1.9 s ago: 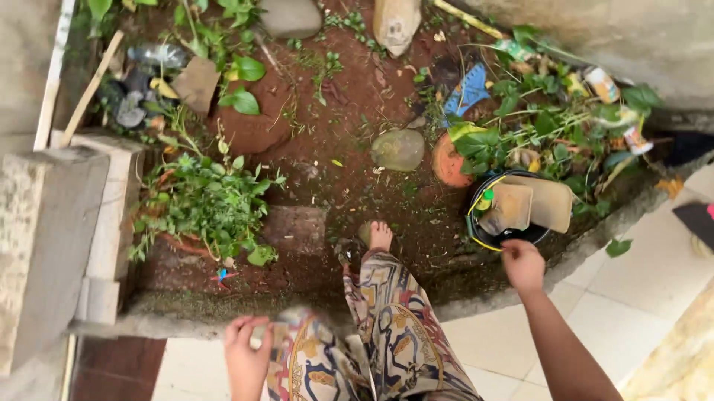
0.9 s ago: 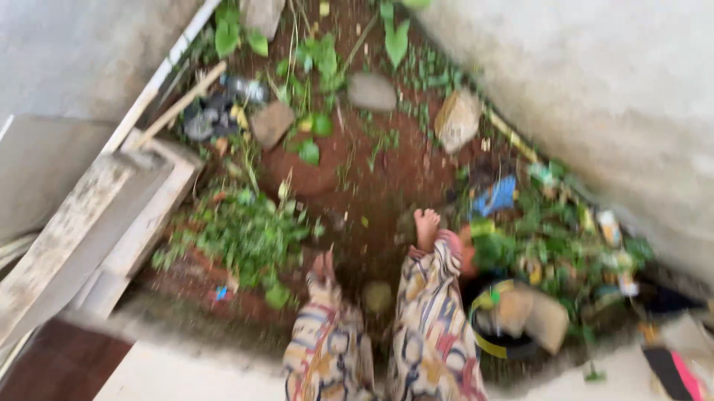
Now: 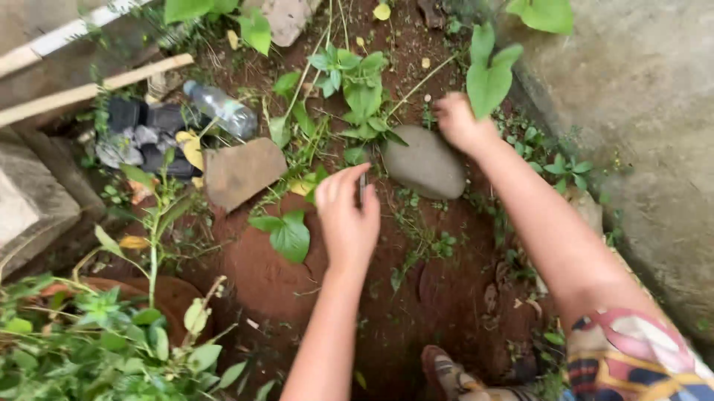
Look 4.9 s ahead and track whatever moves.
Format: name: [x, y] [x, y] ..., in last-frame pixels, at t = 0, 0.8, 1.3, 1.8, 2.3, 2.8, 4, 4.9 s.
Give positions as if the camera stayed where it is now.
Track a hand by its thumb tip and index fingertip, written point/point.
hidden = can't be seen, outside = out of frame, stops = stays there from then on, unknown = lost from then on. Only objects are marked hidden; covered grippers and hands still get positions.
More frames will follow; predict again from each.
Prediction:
bunch of leafy green weeds: [486, 78] [510, 77] [484, 82] [445, 105] [443, 86] [266, 217] [292, 207] [273, 238]
left hand: [367, 178]/[361, 158] [329, 190]/[327, 174] [331, 188]/[329, 172] [312, 188]/[309, 174] [327, 165]/[321, 150] [254, 170]/[269, 164] [291, 183]/[304, 179] [250, 204]/[260, 202]
right hand: [447, 104]/[445, 97] [447, 50]/[467, 44] [424, 40]/[444, 51] [455, 26]/[452, 39] [427, 21]/[424, 37] [265, 85]/[264, 88] [337, 104]/[344, 106] [288, 177]/[318, 157]

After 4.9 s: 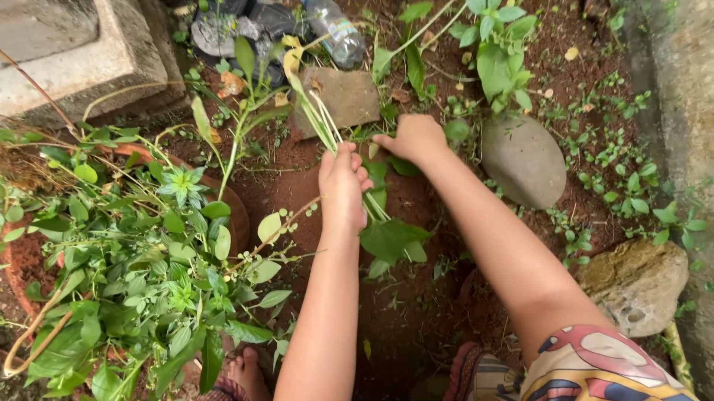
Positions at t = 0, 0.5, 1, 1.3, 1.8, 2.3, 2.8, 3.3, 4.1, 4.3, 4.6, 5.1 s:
bunch of leafy green weeds: [357, 187] [355, 186] [356, 187] [356, 188] [347, 190] [363, 185] [408, 200] [380, 212] [364, 216] [372, 221] [397, 230] [363, 205]
flat brown stone slab: [337, 100] [337, 100] [329, 97] [295, 111] [270, 125] stops
left hand: [343, 146]/[353, 148] [342, 144]/[353, 149] [346, 150]/[356, 155] [345, 150]/[354, 153] [336, 148]/[344, 145] [357, 144]/[363, 141] [407, 152]/[408, 161] [359, 156]/[371, 153] [347, 166]/[359, 165] [353, 165]/[364, 164] [381, 180]/[394, 180] [340, 168]/[347, 170]
right hand: [375, 136]/[408, 130] [361, 135]/[391, 110] [358, 111]/[342, 60] [328, 105]/[303, 71] [370, 126]/[395, 114] [396, 98]/[402, 108] [443, 170]/[453, 181] [420, 118]/[416, 107] [493, 80]/[498, 84] [455, 132]/[462, 142] [409, 191]/[407, 191] [410, 144]/[404, 126]

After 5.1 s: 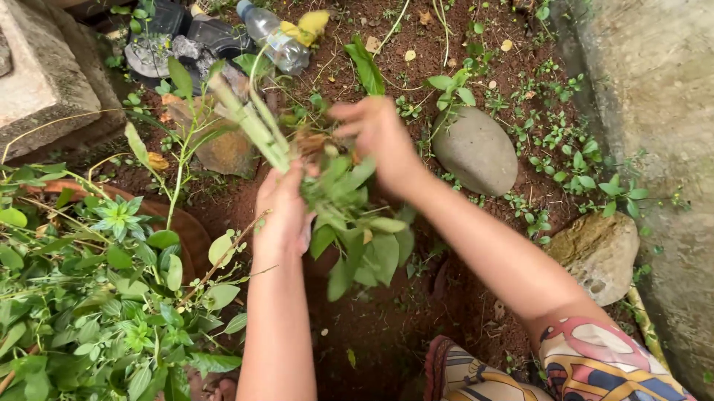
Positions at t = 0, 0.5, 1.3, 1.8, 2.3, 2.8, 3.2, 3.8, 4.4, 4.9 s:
bunch of leafy green weeds: [326, 195] [322, 202] [360, 177] [344, 197] [334, 195] [413, 201] [407, 216] [453, 255] [458, 248] [413, 214]
left hand: [296, 161]/[304, 163] [294, 166]/[305, 168] [333, 139]/[345, 144] [317, 152]/[326, 149] [308, 156]/[316, 150] [404, 160]/[408, 161] [405, 176]/[406, 174] [456, 223]/[454, 235] [462, 182]/[466, 194] [413, 164]/[416, 174]
right hand: [360, 126]/[352, 110] [463, 174]/[502, 125] [467, 168]/[489, 105] [432, 104]/[429, 75] [470, 96]/[481, 94] [457, 161]/[453, 161] [487, 224]/[478, 199] [583, 216]/[601, 209] [491, 202]/[491, 193] [523, 255]/[552, 226]

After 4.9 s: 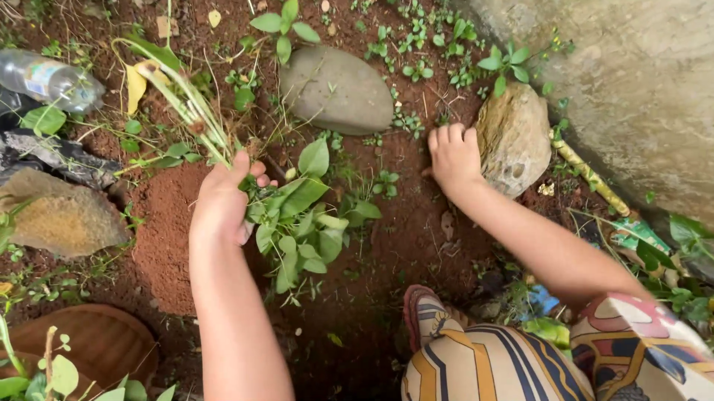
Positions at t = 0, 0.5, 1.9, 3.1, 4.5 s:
bunch of leafy green weeds: [273, 200] [310, 223] [325, 228] [329, 207] [381, 202]
left hand: [239, 153]/[255, 159] [305, 169]/[314, 179] [316, 184]/[314, 195] [301, 158]/[315, 173] [354, 167]/[365, 167]
right hand: [423, 169]/[435, 128] [395, 171]/[400, 169] [320, 203]/[326, 212] [339, 165]/[341, 164] [471, 122]/[470, 129]

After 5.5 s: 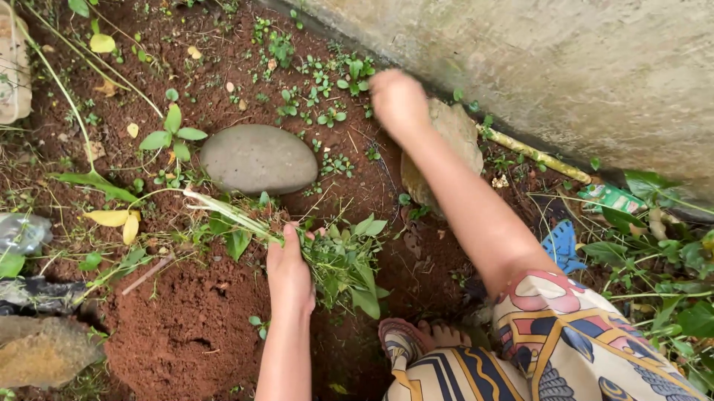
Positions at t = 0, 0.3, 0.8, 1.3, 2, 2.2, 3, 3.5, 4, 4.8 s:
bunch of leafy green weeds: [321, 252] [322, 254] [325, 254] [327, 255] [333, 266] stops
left hand: [285, 228]/[298, 225] [285, 229]/[298, 226] [289, 229]/[301, 227] [295, 227]/[308, 224] [300, 231]/[314, 242] [293, 233]/[311, 247] [287, 236]/[296, 240] [285, 238]/[298, 249] [290, 240]/[299, 247] [292, 236]/[299, 239]
right hand: [383, 89]/[376, 91] [383, 79]/[376, 87] [451, 89]/[483, 116] [487, 93]/[489, 104] [412, 197]/[417, 155] [562, 152]/[571, 144] [534, 172]/[540, 179] [479, 128]/[492, 143] [509, 167]/[527, 155] [533, 163]/[573, 179]

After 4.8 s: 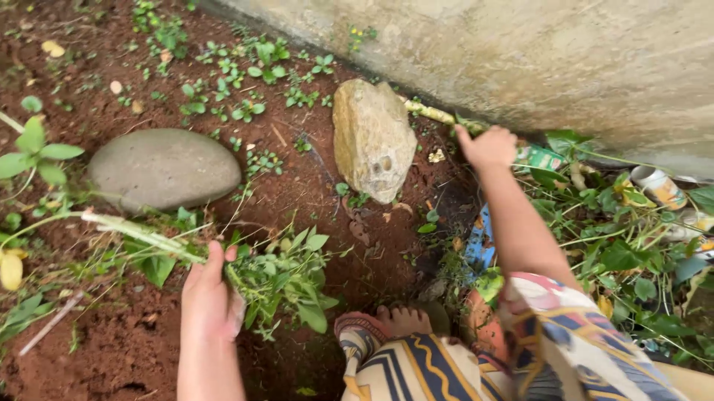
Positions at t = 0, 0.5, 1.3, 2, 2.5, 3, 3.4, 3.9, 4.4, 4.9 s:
bunch of leafy green weeds: [257, 274] [255, 273] [257, 272] [186, 298] outside outside outside outside stops
left hand: [211, 245]/[222, 248] [209, 243]/[230, 253] [209, 247]/[220, 250] [138, 260]/[178, 236] outside unknown
right hand: [456, 126]/[495, 137] [459, 115]/[463, 132] [421, 151]/[425, 147] [187, 293]/[130, 279] outside outside outside outside [33, 212]/outside [20, 334]/outside

